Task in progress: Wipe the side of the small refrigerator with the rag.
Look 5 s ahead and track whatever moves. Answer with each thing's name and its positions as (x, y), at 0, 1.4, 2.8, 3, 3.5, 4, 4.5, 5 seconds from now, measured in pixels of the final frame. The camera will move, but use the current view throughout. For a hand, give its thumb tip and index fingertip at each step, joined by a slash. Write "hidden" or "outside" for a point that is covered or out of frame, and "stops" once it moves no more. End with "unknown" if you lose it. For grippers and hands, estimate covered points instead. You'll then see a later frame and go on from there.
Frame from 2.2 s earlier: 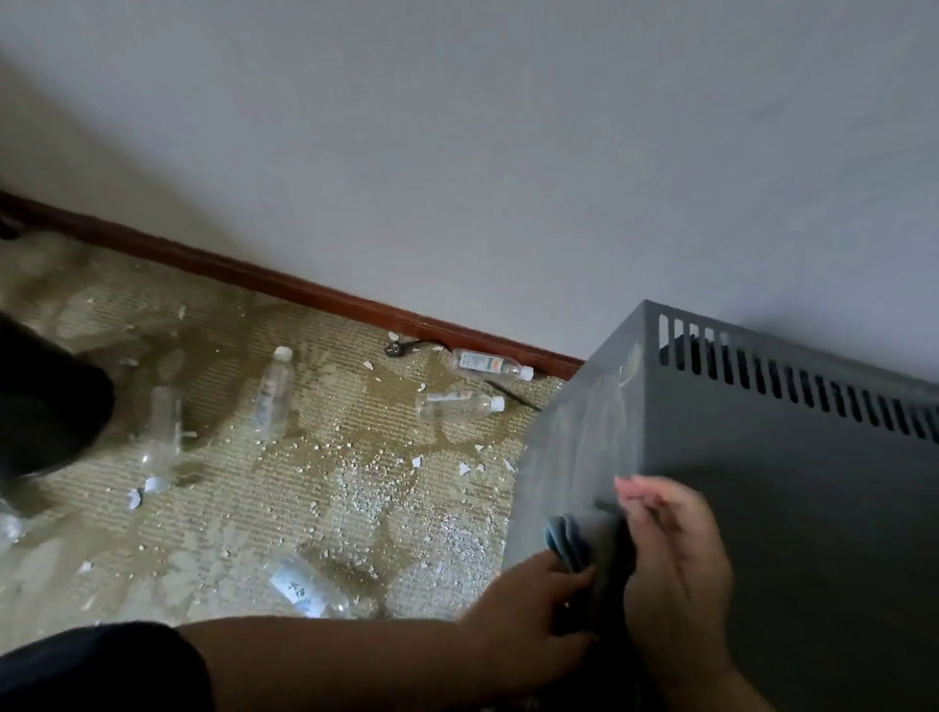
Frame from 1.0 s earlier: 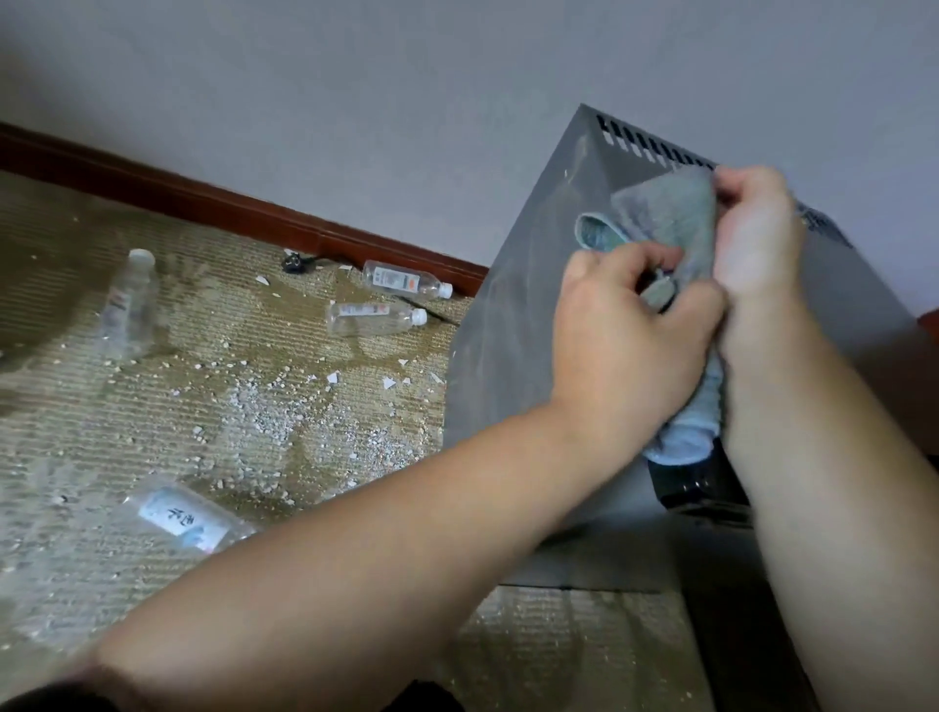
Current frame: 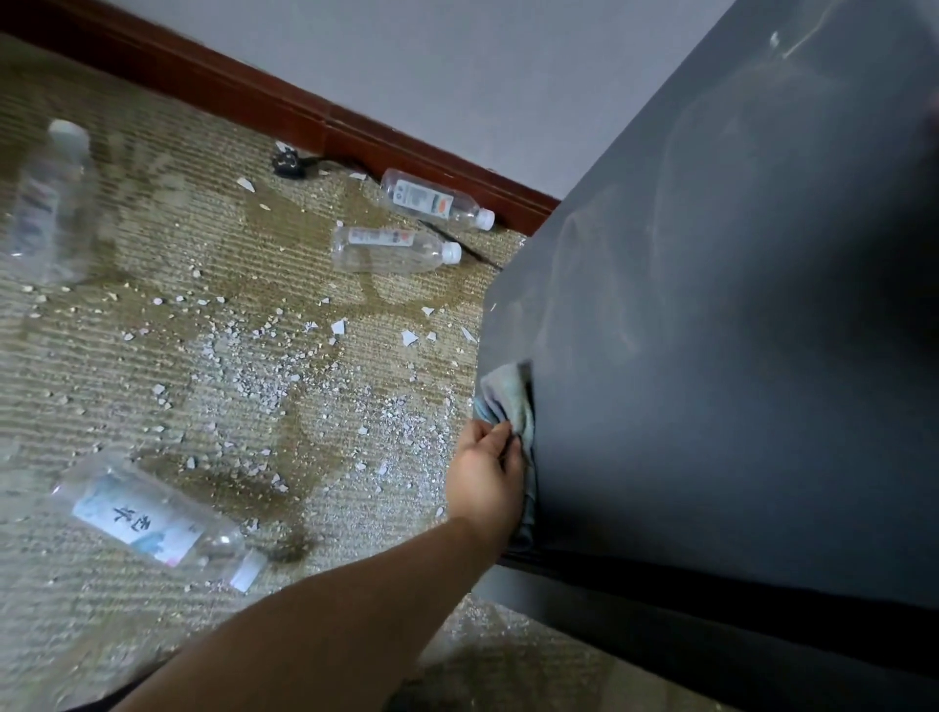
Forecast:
blue-green rag: hidden (851, 222) outside outside outside outside (602, 236) (628, 147)

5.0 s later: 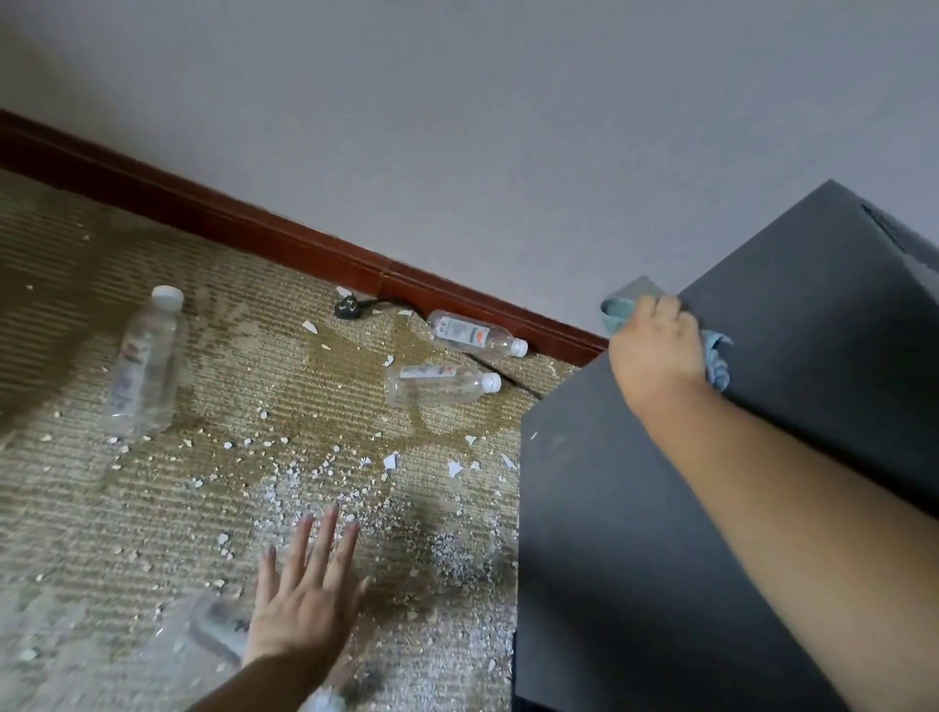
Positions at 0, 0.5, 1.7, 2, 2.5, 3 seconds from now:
blue-green rag: (668, 323) (638, 337) (556, 420) (553, 557) (590, 547) (760, 448)
left hand: (372, 569)/(352, 521) (364, 558)/(350, 485) (350, 521)/(341, 480) (356, 524)/(342, 478) (387, 602)/(385, 538) (419, 697)/(426, 600)
right hand: (643, 337)/(646, 324) (607, 348)/(612, 336) (525, 434)/(528, 422) (514, 570)/(513, 562) (551, 577)/(544, 559) (736, 481)/(714, 458)

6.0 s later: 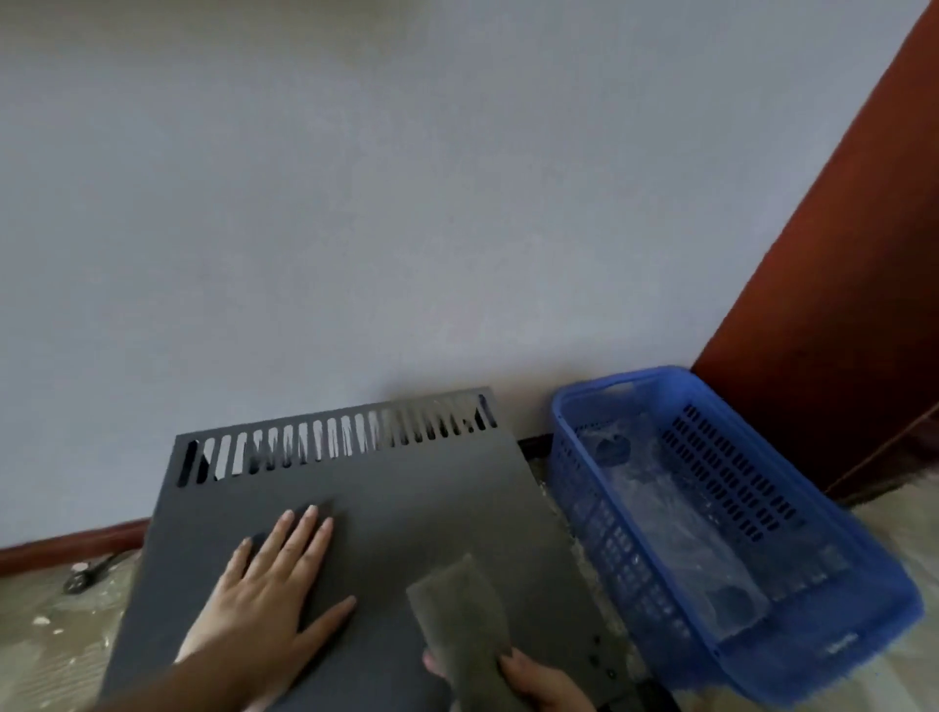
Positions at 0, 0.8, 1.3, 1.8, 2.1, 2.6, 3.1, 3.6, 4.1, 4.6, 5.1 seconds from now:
blue-green rag: hidden (438, 437) (176, 708) (580, 445) (600, 472) (502, 427) (517, 424) (533, 459) (577, 585) (604, 666) (585, 672)

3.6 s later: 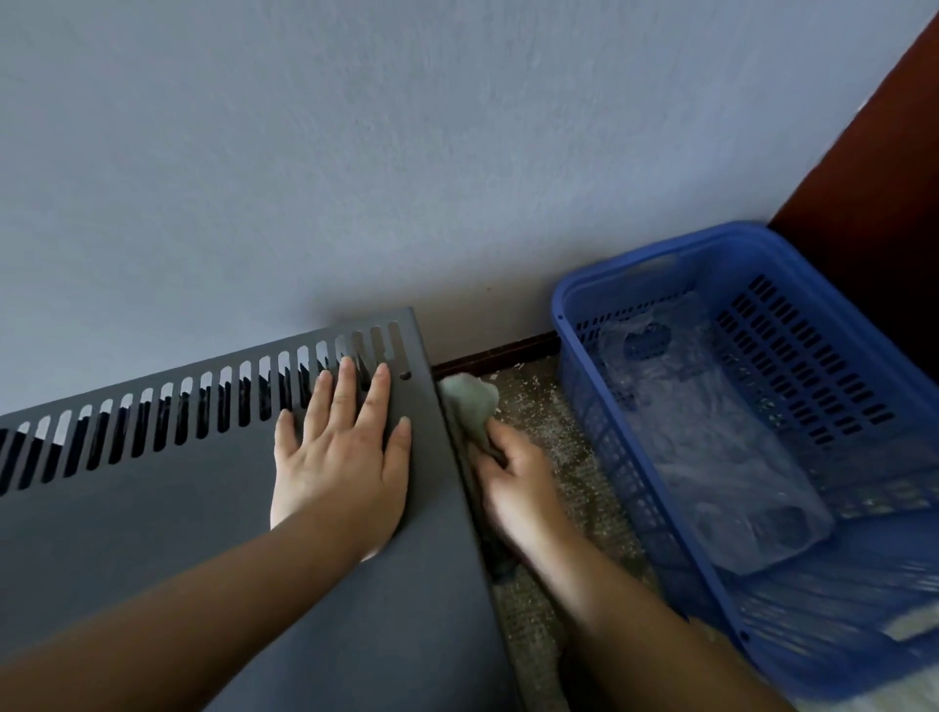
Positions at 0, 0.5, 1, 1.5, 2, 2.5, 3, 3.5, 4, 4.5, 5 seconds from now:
blue-green rag: (472, 418) (529, 595) (555, 710) (538, 694) (549, 708) (518, 597) (490, 524) (452, 406) (442, 365) (451, 415) (485, 514)
left hand: (397, 417)/(374, 353) (411, 416)/(378, 359) (437, 478)/(392, 418) (497, 536)/(404, 448) (501, 531)/(413, 452) (476, 454)/(450, 395) (460, 410)/(434, 371) (447, 425)/(421, 333) (455, 431)/(427, 336) (448, 431)/(420, 338) (602, 431)/(577, 415)
right hand: (462, 446)/(447, 440) (523, 634)/(513, 619) outside/(527, 701) outside/(525, 688) outside/(532, 692) (528, 634)/(506, 606) (498, 559)/(477, 524) (458, 433)/(446, 401) (444, 389)/(436, 356) (451, 432)/(445, 390) (487, 541)/(481, 503)

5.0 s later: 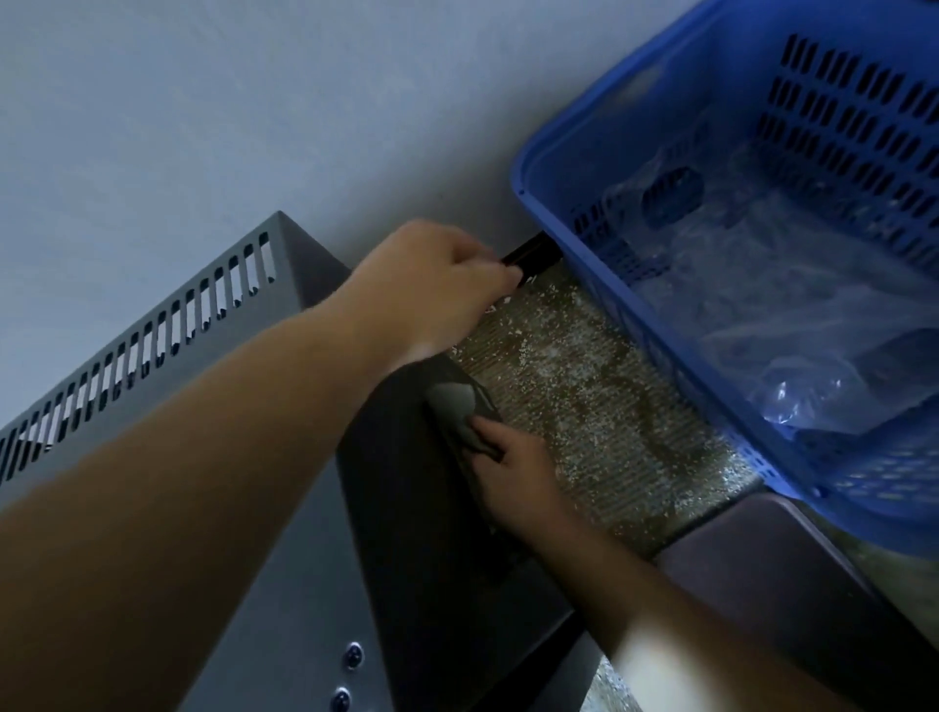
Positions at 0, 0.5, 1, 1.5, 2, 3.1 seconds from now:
blue-green rag: (461, 423) (487, 438) (479, 393) (515, 437) (539, 474) (564, 594)
left hand: (505, 264)/(491, 265) (485, 295)/(461, 328) (467, 270)/(455, 291) (470, 238)/(452, 257) (489, 240)/(474, 257) (463, 606)/(435, 567)
right hand: (467, 449)/(457, 413) (494, 461)/(478, 437) (476, 412)/(465, 395) (514, 449)/(511, 438) (532, 490)/(530, 482) (551, 603)/(545, 571)

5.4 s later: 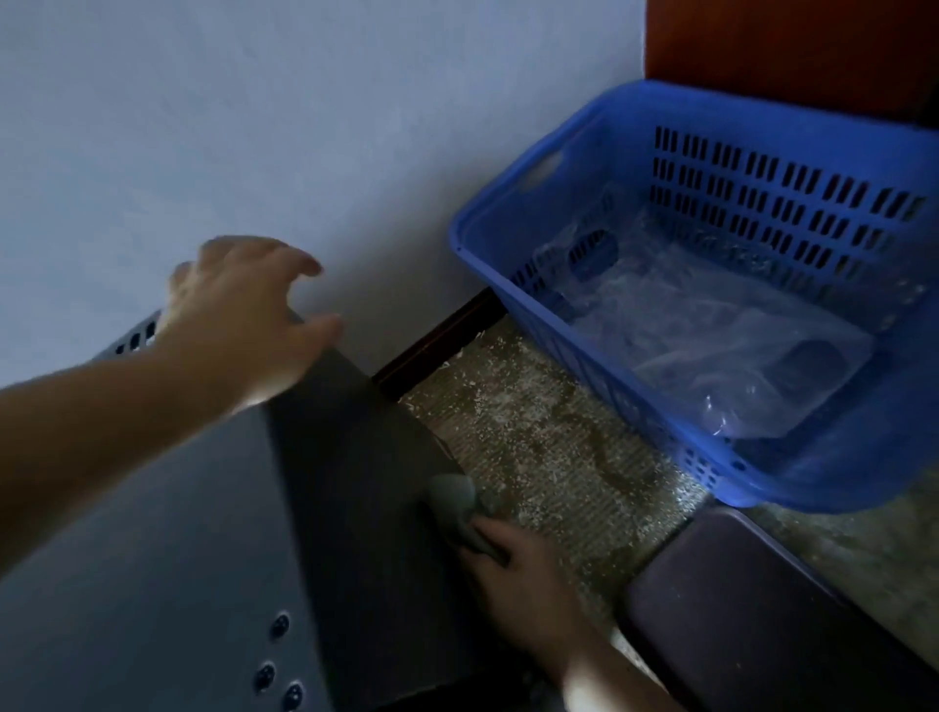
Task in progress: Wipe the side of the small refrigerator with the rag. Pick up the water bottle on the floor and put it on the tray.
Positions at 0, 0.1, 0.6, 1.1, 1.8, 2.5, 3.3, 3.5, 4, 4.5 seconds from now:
blue-green rag: (464, 517) (380, 484) (418, 412) (460, 452) (419, 486) outside hidden hidden hidden outside
left hand: (357, 317)/(339, 289) (328, 304)/(280, 248) (250, 264)/(258, 257) (232, 304)/(224, 255) (187, 317)/(194, 286) outside unknown
right hand: (452, 552)/(440, 536) (383, 538)/(374, 474) (411, 422)/(401, 419) (460, 466)/(461, 462) (398, 432)/(369, 425) outside unknown

